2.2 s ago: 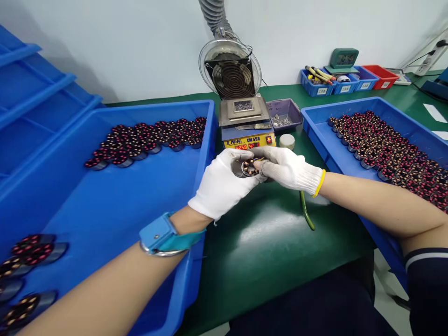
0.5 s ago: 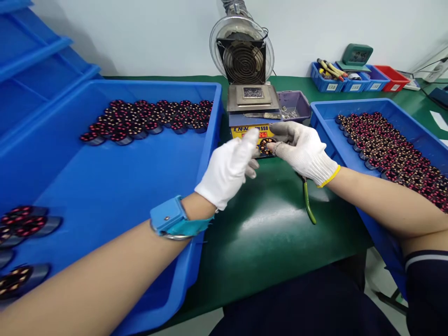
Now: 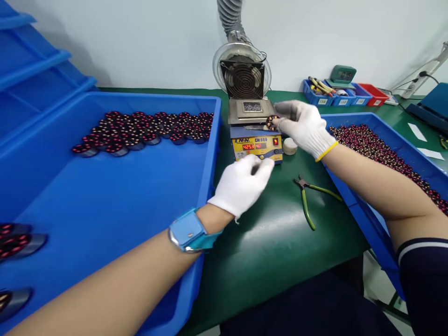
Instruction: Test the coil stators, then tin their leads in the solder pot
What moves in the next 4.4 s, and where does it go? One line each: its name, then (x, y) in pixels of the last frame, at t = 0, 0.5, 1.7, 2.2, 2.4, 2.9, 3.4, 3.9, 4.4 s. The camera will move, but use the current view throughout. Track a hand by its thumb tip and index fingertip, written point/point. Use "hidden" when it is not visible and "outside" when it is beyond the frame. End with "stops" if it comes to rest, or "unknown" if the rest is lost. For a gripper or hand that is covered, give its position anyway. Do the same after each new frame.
black coil stator with copper windings: (273, 123) (254, 84) (254, 138) (257, 134) (263, 104) (263, 101) (264, 100) (270, 101) (361, 152)
left hand: (271, 160)/(261, 175) (276, 173)/(268, 186) (256, 147)/(254, 153) (259, 151)/(259, 155) (268, 158)/(267, 164) (279, 176)/(278, 179) (280, 180)/(278, 182) (279, 181)/(277, 185) (279, 182)/(272, 184)
right hand: (273, 121)/(272, 108) (259, 95)/(252, 81) (246, 144)/(244, 128) (255, 135)/(248, 128) (262, 106)/(259, 101) (261, 101)/(263, 99) (262, 99)/(264, 96) (268, 95)/(266, 99) (358, 156)/(347, 147)

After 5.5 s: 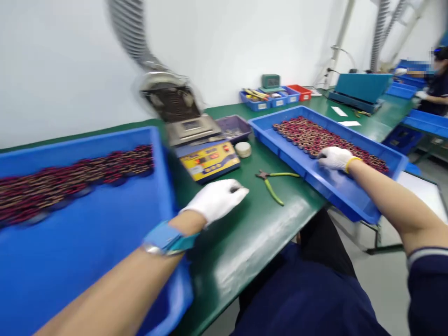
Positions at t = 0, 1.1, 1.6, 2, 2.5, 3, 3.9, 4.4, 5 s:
large shallow blue tray: (84, 229) outside (60, 329) stops
pile of black coil stators: (77, 182) (77, 182) (77, 182) (77, 182) (87, 180) (95, 182) (114, 262) (114, 255) (114, 255)
left hand: (250, 190)/(245, 194) outside outside (70, 261)/outside (100, 214)/(29, 207) (63, 177)/(28, 180) (119, 239)/(90, 236) (32, 242)/(16, 236) (97, 172)/(69, 173)
right hand: (323, 161)/(321, 160) (273, 228)/(267, 231) (290, 215)/(282, 222) unknown

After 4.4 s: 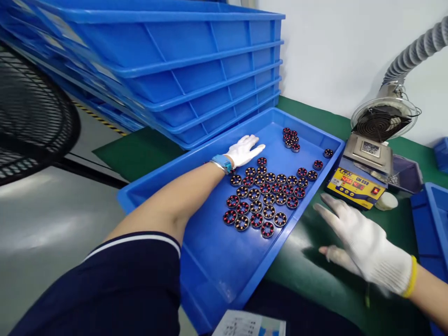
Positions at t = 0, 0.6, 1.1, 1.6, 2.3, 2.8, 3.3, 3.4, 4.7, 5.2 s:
black coil stator with red windings: hidden hidden hidden hidden hidden hidden (226, 174) (249, 192) (362, 215) (371, 205)
left hand: (260, 147)/(259, 138) (299, 137)/(290, 127) (304, 160)/(302, 157) (331, 152)/(331, 152) (205, 210)/(222, 190) (227, 188)/(232, 179) (226, 178)/(228, 178) (246, 191)/(250, 189) (352, 230)/(375, 200) (363, 221)/(356, 220)
right hand: (327, 243)/(318, 208) (365, 257)/(363, 229) (375, 257)/(373, 233) (379, 244)/(373, 226) (380, 246)/(379, 227) (369, 245)/(365, 226) (361, 259)/(353, 237) (351, 258)/(346, 228) (360, 220)/(356, 202) (373, 208)/(374, 198)

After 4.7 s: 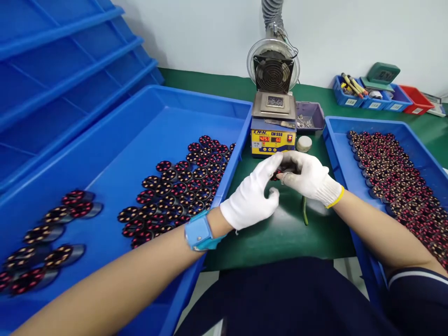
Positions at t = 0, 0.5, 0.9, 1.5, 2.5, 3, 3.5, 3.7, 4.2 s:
black coil stator with red windings: (279, 173) (284, 160) (280, 162) (281, 158) (276, 161) (278, 161) (279, 161) (288, 146) (278, 76)
left hand: (274, 190)/(281, 154) (274, 178)/(271, 180) (274, 161)/(271, 175) (271, 172)/(267, 170) (259, 145)/(259, 161) (268, 152)/(264, 165) (277, 165)/(269, 177) (266, 156)/(262, 169) (291, 190)/(273, 201)
right hand: (279, 177)/(272, 163) (284, 162)/(285, 152) (278, 164)/(281, 154) (281, 159)/(282, 151) (277, 166)/(279, 152) (279, 165)/(279, 153) (279, 167)/(279, 153) (289, 149)/(287, 137) (279, 85)/(278, 76)

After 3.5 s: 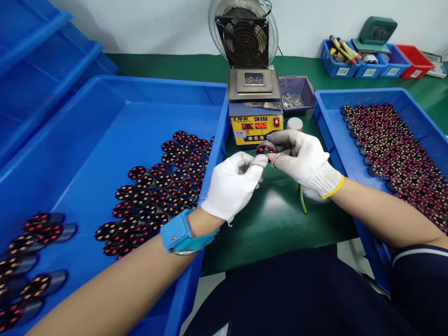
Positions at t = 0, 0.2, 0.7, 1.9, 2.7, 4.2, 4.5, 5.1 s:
black coil stator with red windings: (265, 150) (275, 131) (251, 43) (234, 126) (264, 60) (319, 78) (391, 177) hidden
left hand: (264, 156)/(256, 171) (249, 148)/(247, 163) (284, 182)/(265, 196) (243, 139)/(237, 129) (275, 164)/(273, 158) (292, 193)/(287, 184) (289, 192)/(281, 182) (260, 152)/(257, 142)
right hand: (266, 158)/(265, 142) (275, 135)/(272, 121) (255, 56)/(252, 44) (237, 121)/(236, 100) (262, 60)/(264, 61) (321, 78)/(318, 80) (394, 184)/(381, 177) (373, 171)/(375, 166)

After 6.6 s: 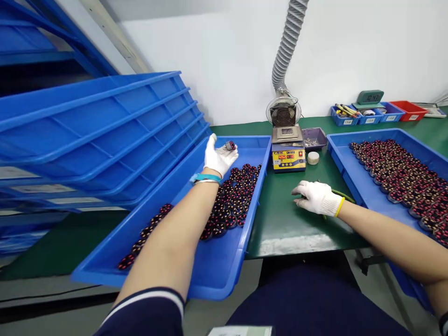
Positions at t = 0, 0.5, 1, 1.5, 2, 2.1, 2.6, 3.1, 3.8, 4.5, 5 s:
black coil stator with red windings: (230, 147) (285, 162) (294, 169) (284, 164) (296, 166) (297, 165) (297, 167) (297, 166) (295, 163) stops
left hand: (218, 134)/(235, 145) (284, 157)/(284, 156) (296, 171)/(290, 160) (290, 165)/(282, 161) (296, 172)/(286, 178) (297, 172)/(283, 175) (301, 180)/(285, 175) (279, 155)/(279, 167) (286, 156)/(287, 171) (291, 168)/(284, 178) (291, 172)/(288, 179)
right hand: (295, 200)/(292, 194) (283, 174)/(287, 155) (298, 177)/(287, 158) (298, 173)/(294, 154) (297, 170)/(293, 160) (298, 168)/(294, 159) (299, 170)/(294, 160) (296, 167)/(295, 161) (292, 164)/(293, 158) stops

